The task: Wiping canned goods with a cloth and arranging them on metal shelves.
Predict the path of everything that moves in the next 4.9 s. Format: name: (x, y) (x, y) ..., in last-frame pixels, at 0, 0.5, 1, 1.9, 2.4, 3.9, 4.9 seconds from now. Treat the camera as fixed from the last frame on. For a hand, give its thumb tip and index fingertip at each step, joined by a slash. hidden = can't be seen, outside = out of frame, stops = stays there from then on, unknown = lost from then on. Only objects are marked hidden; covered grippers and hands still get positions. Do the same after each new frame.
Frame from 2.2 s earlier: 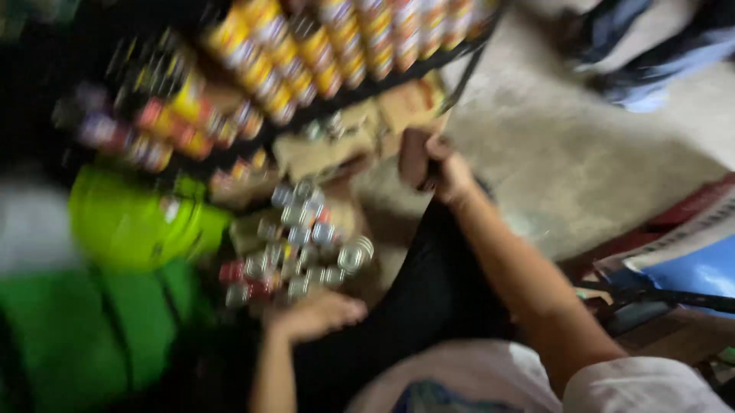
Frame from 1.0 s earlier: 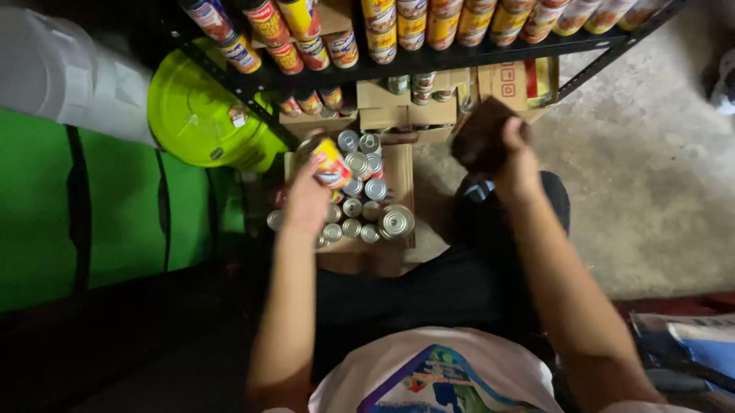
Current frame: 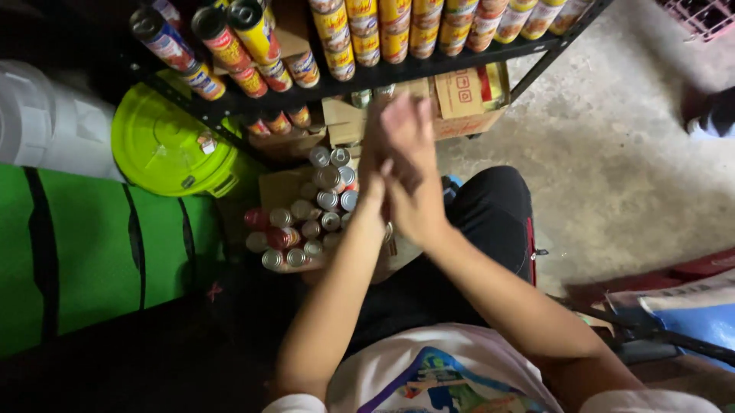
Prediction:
brown cloth: (393, 138) (389, 153) (397, 124) (421, 116) (416, 121) (421, 143) (412, 134)
yellow and red 555 sardine can: hidden hidden hidden (385, 137) (381, 139) (359, 120) (364, 137)
left hand: (397, 139)/(395, 119) (371, 137)/(387, 117) (371, 131)/(391, 114) (361, 121)/(394, 108) (356, 121)/(384, 103) (344, 120)/(370, 105) (369, 145)/(369, 97)
right hand: (397, 147)/(402, 101) (378, 160)/(375, 115) (380, 157)/(379, 111) (393, 146)/(389, 101) (402, 141)/(405, 98) (393, 145)/(401, 125) (387, 139)/(386, 114)

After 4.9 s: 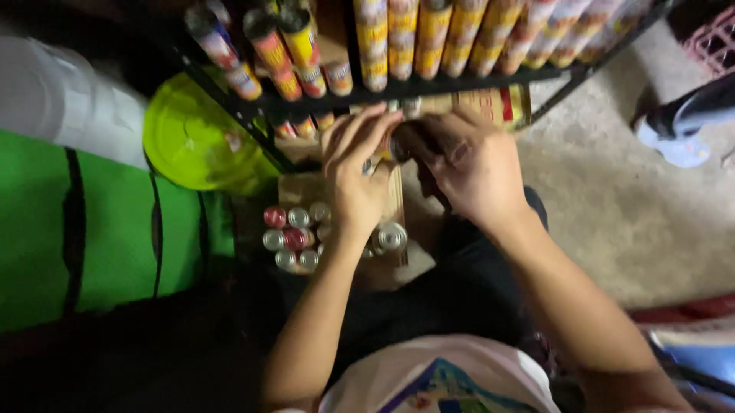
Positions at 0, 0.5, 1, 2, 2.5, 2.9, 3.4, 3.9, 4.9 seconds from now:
brown cloth: (434, 147) (434, 156) (509, 145) outside outside outside outside (485, 151) (460, 169)
yellow and red 555 sardine can: (385, 147) (403, 126) (419, 112) outside outside outside hidden hidden hidden
left hand: (388, 155)/(394, 109) (400, 148)/(402, 98) (449, 116)/(400, 76) outside outside outside outside (278, 145)/(285, 133) (318, 192)/(317, 180)
right hand: (409, 150)/(409, 126) (414, 146)/(415, 136) (480, 131)/(486, 111) outside outside outside outside (482, 139)/(464, 135) (460, 151)/(448, 157)

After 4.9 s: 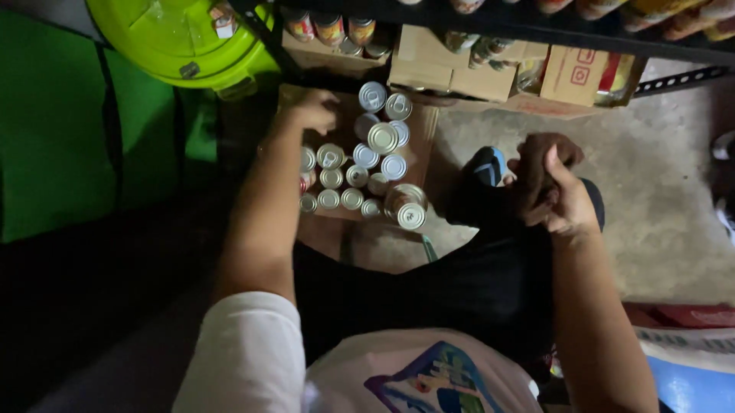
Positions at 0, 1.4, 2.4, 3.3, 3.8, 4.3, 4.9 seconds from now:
brown cloth: (540, 170) (543, 203) (539, 236) (681, 262) (532, 274) (444, 267) (572, 230)
yellow and red 555 sardine can: (325, 117) hidden hidden (563, 203) (548, 179) (453, 151) (489, 165)
left hand: (345, 119)/(346, 101) (489, 153)/(519, 124) (486, 143)/(534, 141) (508, 134)/(580, 112) (538, 137)/(559, 77) (435, 125)/(475, 150) (475, 158)/(506, 150)
right hand: (555, 151)/(528, 145) (515, 218)/(579, 160) (479, 258)/(524, 199) (621, 308)/(686, 179) (533, 271)/(609, 210) (448, 277)/(478, 221) (541, 215)/(563, 207)

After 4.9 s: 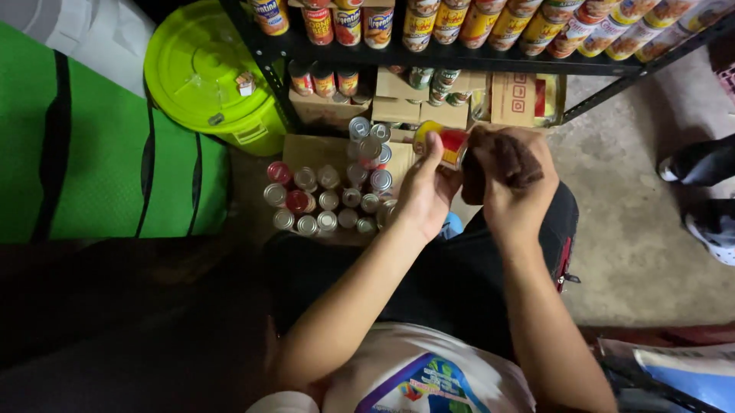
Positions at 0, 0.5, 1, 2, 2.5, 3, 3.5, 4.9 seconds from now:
brown cloth: (501, 161) (462, 169) (487, 130) (484, 162) (516, 143) (523, 155) (723, 88) hidden
yellow and red 555 sardine can: (442, 143) (415, 99) (411, 92) (442, 128) (442, 128) (453, 106) (729, 6) hidden
left hand: (429, 137)/(453, 133) (395, 98)/(418, 82) (394, 87)/(420, 74) (441, 151)/(464, 99) (444, 149)/(453, 98) (445, 114)/(451, 66) (689, 76)/outside outside
right hand: (478, 156)/(489, 145) (450, 151)/(458, 127) (452, 131)/(460, 111) (459, 159)/(468, 131) (484, 138)/(493, 123) (487, 144)/(509, 111) (696, 59)/(684, 78) unknown

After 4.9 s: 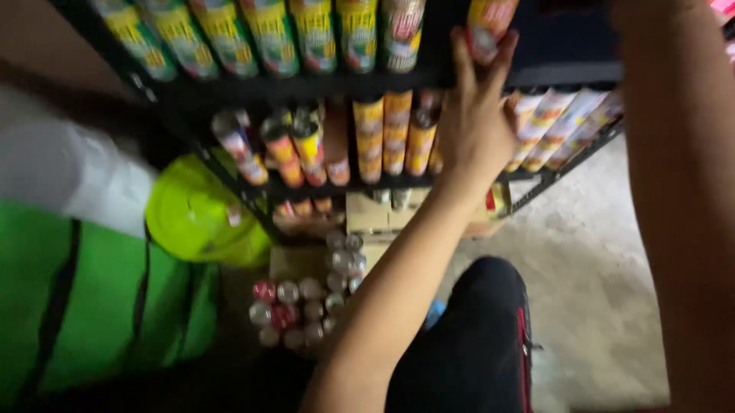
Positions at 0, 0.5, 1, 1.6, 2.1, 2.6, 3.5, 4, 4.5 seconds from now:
brown cloth: hidden hidden (549, 83) (528, 81) (531, 149) (430, 260) (356, 263) (356, 252) (361, 239)
yellow and red 555 sardine can: hidden hidden (484, 40) (466, 39) hidden hidden hidden hidden hidden
yellow and red 555 sardine can: (310, 289) (310, 289) (310, 289) (310, 289) (314, 289) (316, 288) (353, 248) hidden hidden
red and yellow 555 sardine can: (485, 37) (456, 33) (449, 27) hidden hidden hidden hidden hidden hidden
left hand: (505, 102)/(516, 30) (502, 78)/(482, 15) (487, 99)/(456, 33) (451, 198)/(435, 144) (314, 280)/(320, 263) (323, 299)/(322, 269) (350, 251)/(366, 233) (335, 253)/(357, 231) (335, 250)/(360, 229)

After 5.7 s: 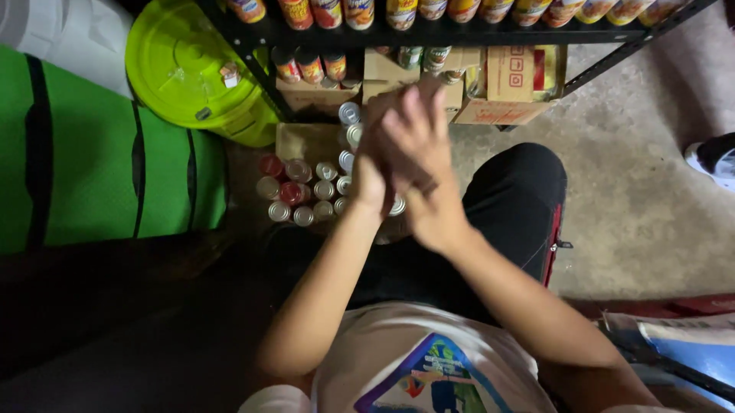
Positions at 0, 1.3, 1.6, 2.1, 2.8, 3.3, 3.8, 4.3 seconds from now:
brown cloth: (400, 132) (419, 153) (439, 166) (443, 130) (455, 145) (468, 149) (472, 153) outside
yellow and red 555 sardine can: hidden (378, 119) (378, 113) (388, 130) (387, 135) (384, 127) (414, 127) outside
left hand: (368, 122)/(391, 101) (366, 117)/(391, 106) (384, 114)/(377, 88) (395, 143)/(406, 95) (400, 148)/(387, 100) (369, 121)/(381, 96) (396, 122)/(411, 102) outside
right hand: (397, 172)/(393, 118) (404, 152)/(409, 131) (417, 151)/(420, 138) (422, 136)/(428, 121) (437, 137)/(437, 133) (445, 146)/(454, 109) (431, 146)/(437, 123) outside

